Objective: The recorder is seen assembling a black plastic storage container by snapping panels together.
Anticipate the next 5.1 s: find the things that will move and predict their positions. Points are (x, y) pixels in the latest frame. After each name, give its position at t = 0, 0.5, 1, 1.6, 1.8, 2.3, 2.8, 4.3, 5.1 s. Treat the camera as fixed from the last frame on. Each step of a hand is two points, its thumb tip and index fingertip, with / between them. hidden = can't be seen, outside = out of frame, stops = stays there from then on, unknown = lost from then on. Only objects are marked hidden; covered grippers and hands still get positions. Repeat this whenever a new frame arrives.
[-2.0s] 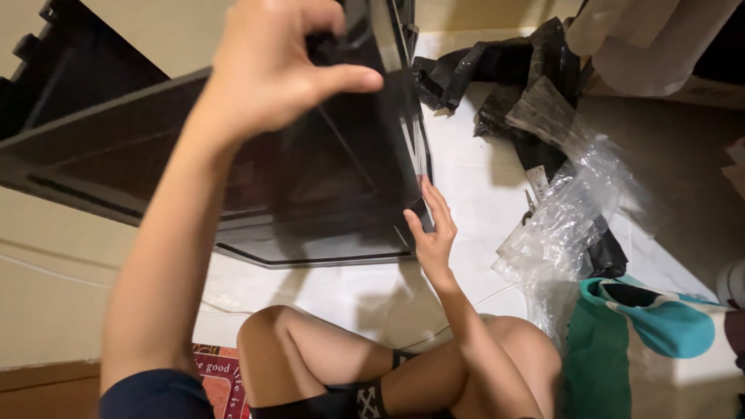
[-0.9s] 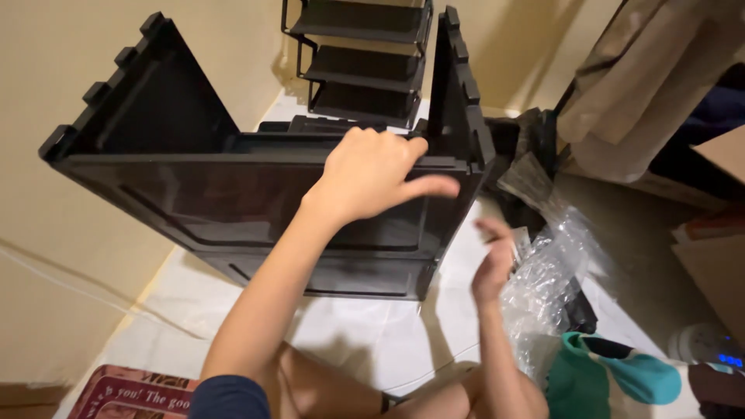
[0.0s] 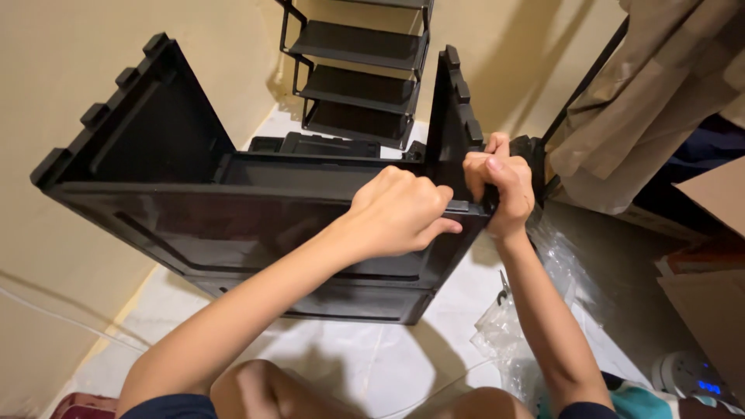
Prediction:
black plastic panel: (268, 233) (271, 240) (289, 260) (302, 241) (304, 231) (304, 237) (260, 277) (272, 267) (295, 253)
partly assembled black plastic storage container: (309, 270) (312, 282) (308, 309) (310, 299) (309, 290) (308, 296) (286, 320) (286, 320) (328, 283)
left hand: (457, 233)/(424, 214) (464, 234)/(426, 206) (219, 198)/(183, 173) (144, 263)/(145, 247) (174, 261)/(164, 245) (205, 272)/(166, 255) (379, 193)/(364, 153) (378, 224)/(371, 188) (236, 281)/(197, 271)
right hand: (495, 162)/(489, 199) (508, 155)/(475, 184) (541, 216)/(522, 215) (476, 268)/(472, 241) (441, 290)/(455, 257) (448, 290)/(473, 250) (459, 137)/(493, 180) (392, 185)/(408, 197) (280, 213)/(306, 189)

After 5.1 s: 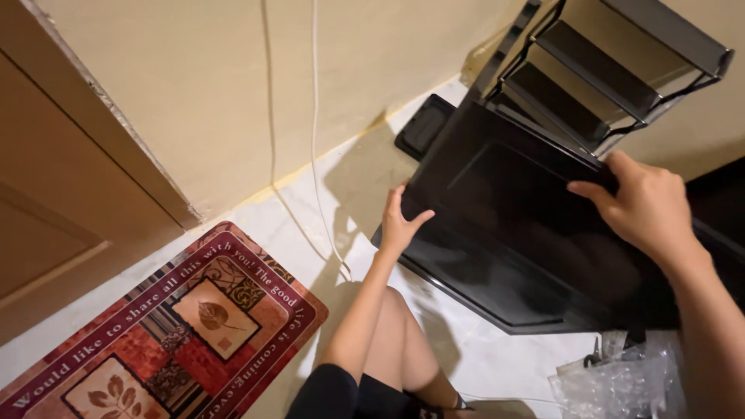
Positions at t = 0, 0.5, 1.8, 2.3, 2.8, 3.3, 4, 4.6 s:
black plastic panel: (541, 221) (562, 208) (599, 158) (585, 158) (588, 167) (518, 220) (537, 243) (540, 246)
partly assembled black plastic storage container: (506, 256) (500, 227) (503, 247) (502, 244) (489, 248) (462, 266) (491, 275) (491, 280)
left hand: (433, 209)/(406, 181) (437, 211)/(417, 185) (438, 169)/(421, 138) (437, 165)/(419, 136) (434, 171)/(416, 142) (401, 200)/(386, 170) (427, 114)/(428, 82) (444, 78)/(448, 87)
right hand: (573, 185)/(610, 180) (623, 182)/(641, 181) (610, 72)/(625, 85) unknown

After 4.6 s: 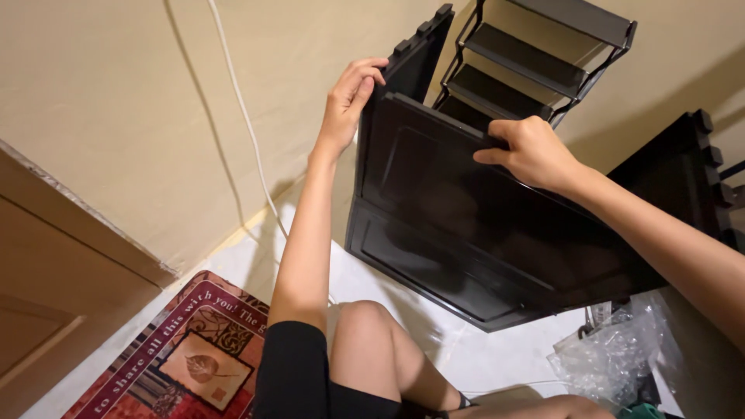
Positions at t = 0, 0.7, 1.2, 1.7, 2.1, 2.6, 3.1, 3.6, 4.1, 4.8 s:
partly assembled black plastic storage container: (466, 250) (455, 248) (473, 246) (475, 245) (469, 253) (469, 253) (469, 253) (469, 251) (466, 252) (536, 240)
left hand: (373, 76)/(380, 84) (639, 217)/(623, 184) (626, 223)/(577, 200) (626, 225)/(575, 201) (549, 215)/(562, 188) (450, 252)/(451, 235) (377, 206)/(357, 194) (355, 181)/(355, 169) (349, 166)/(348, 149) (490, 166)/(477, 127)
right hand: (478, 158)/(503, 147) (678, 226)/(683, 237) (726, 222)/(701, 216) (707, 224)/(690, 230) (677, 222)/(675, 223) (486, 165)/(513, 132) (474, 168)/(506, 156) (470, 174)/(501, 164) (473, 175)/(504, 164) (606, 244)/(645, 237)

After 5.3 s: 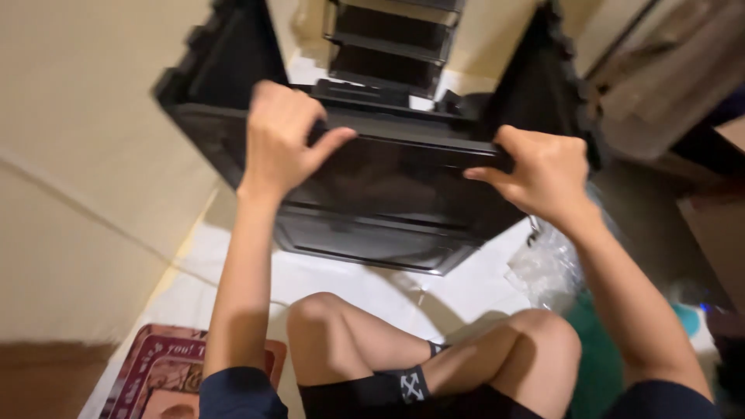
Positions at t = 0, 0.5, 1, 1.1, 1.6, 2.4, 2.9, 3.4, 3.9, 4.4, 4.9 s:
black plastic panel: (372, 180) (382, 182) (381, 198) (380, 182) (362, 135) (382, 147) (374, 157) (379, 160) (377, 163) (366, 167) (363, 163)
partly assembled black plastic storage container: (372, 227) (355, 250) (336, 252) (340, 248) (352, 245) (343, 242) (318, 260) stops
left hand: (349, 132)/(309, 119) (183, 95)/(188, 74) (179, 91)/(196, 79) (181, 93)/(199, 80) (169, 84)/(184, 61) (153, 89)/(188, 62) (170, 95)/(179, 67) (146, 83)/(166, 67) (149, 85)/(170, 66) (153, 85)/(175, 66) (154, 83)/(177, 64)
right hand: (468, 177)/(503, 153) (356, 160)/(377, 118) (308, 170)/(332, 148) (309, 161)/(329, 138) (301, 93)/(314, 45) (302, 99)/(328, 72) (302, 96)/(324, 67) (316, 114)/(337, 87) (311, 121)/(329, 91) (316, 128)/(341, 98) (313, 127)/(338, 97)

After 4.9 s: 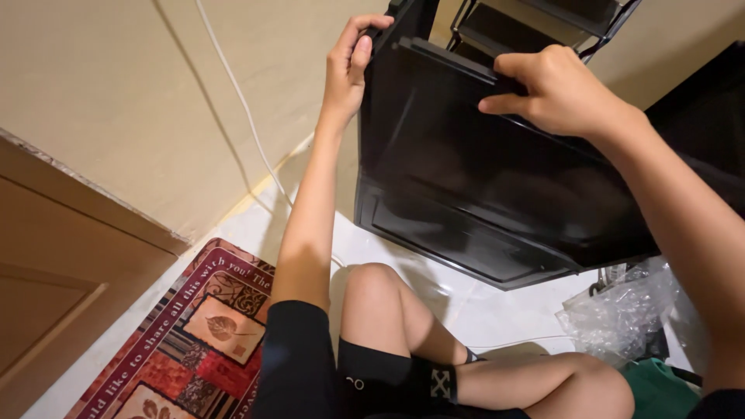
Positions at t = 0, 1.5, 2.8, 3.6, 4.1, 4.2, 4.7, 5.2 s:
black plastic panel: (512, 157) (510, 162) (500, 162) (500, 161) (504, 163) (503, 160) (509, 165) (487, 165)
left hand: (367, 34)/(383, 24) (371, 42)/(387, 32) (370, 39)/(386, 37) (405, 55)/(387, 36) (408, 65)/(394, 50) (409, 67)/(393, 53) (413, 62)/(396, 52) (655, 215)/(631, 171)
right hand: (481, 110)/(513, 90) (472, 109)/(496, 89) (465, 112)/(502, 96) (446, 112)/(477, 103) (456, 110)/(477, 104) (469, 117)/(492, 106) (674, 217)/(691, 186) (659, 229)/(692, 207)

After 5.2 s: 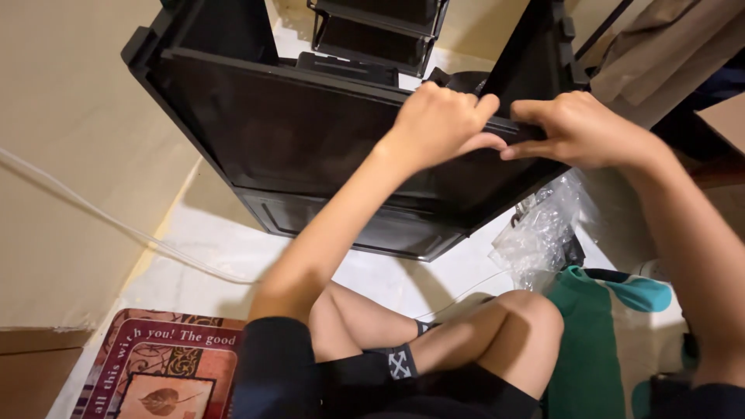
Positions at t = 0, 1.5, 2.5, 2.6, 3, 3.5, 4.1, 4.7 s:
black plastic panel: (343, 145) (355, 148) (365, 150) (361, 150) (361, 146) (361, 146) (358, 147) (349, 150)
left hand: (500, 149)/(469, 113) (498, 148)/(471, 106) (248, 178)/(206, 184) (237, 170)/(196, 172) (237, 161)/(204, 155) (239, 158)/(213, 148) stops
right hand: (510, 160)/(531, 130) (515, 189)/(570, 158) (503, 129)/(524, 128) (497, 129)/(519, 127) (493, 126)/(515, 123) (489, 130)/(510, 125) (487, 138)/(506, 134) (469, 136)/(492, 127)

